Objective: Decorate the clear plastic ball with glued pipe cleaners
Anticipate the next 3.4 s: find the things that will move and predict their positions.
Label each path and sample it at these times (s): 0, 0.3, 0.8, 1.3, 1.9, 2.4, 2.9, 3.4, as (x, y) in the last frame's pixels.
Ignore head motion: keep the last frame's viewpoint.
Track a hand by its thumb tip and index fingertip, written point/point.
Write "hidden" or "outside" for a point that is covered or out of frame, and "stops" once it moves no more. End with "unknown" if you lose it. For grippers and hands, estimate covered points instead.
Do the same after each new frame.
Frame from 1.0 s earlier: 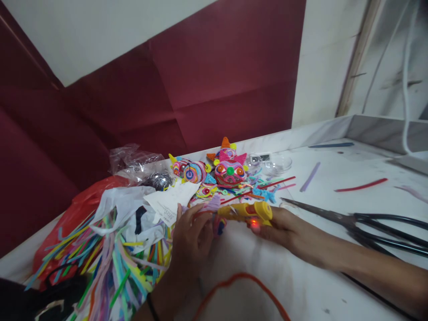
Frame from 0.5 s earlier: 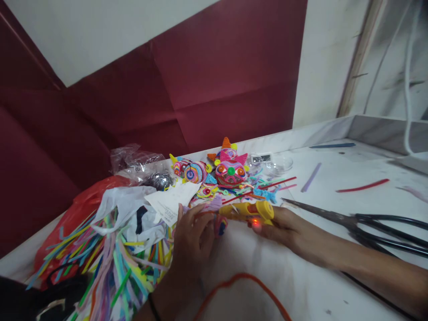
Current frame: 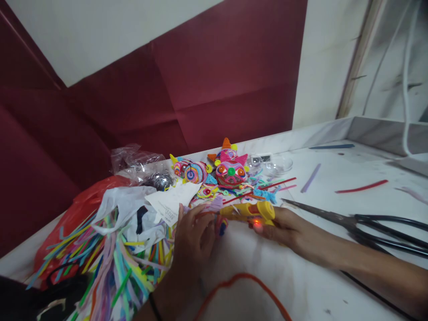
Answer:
yellow hot glue gun: (251, 212) (252, 211) (264, 215) (277, 262) stops
right hand: (248, 225)/(233, 215) (249, 225)/(236, 218) (263, 233)/(248, 227) (295, 261)/(271, 256) (220, 217)/(209, 206) (217, 210)/(204, 208) stops

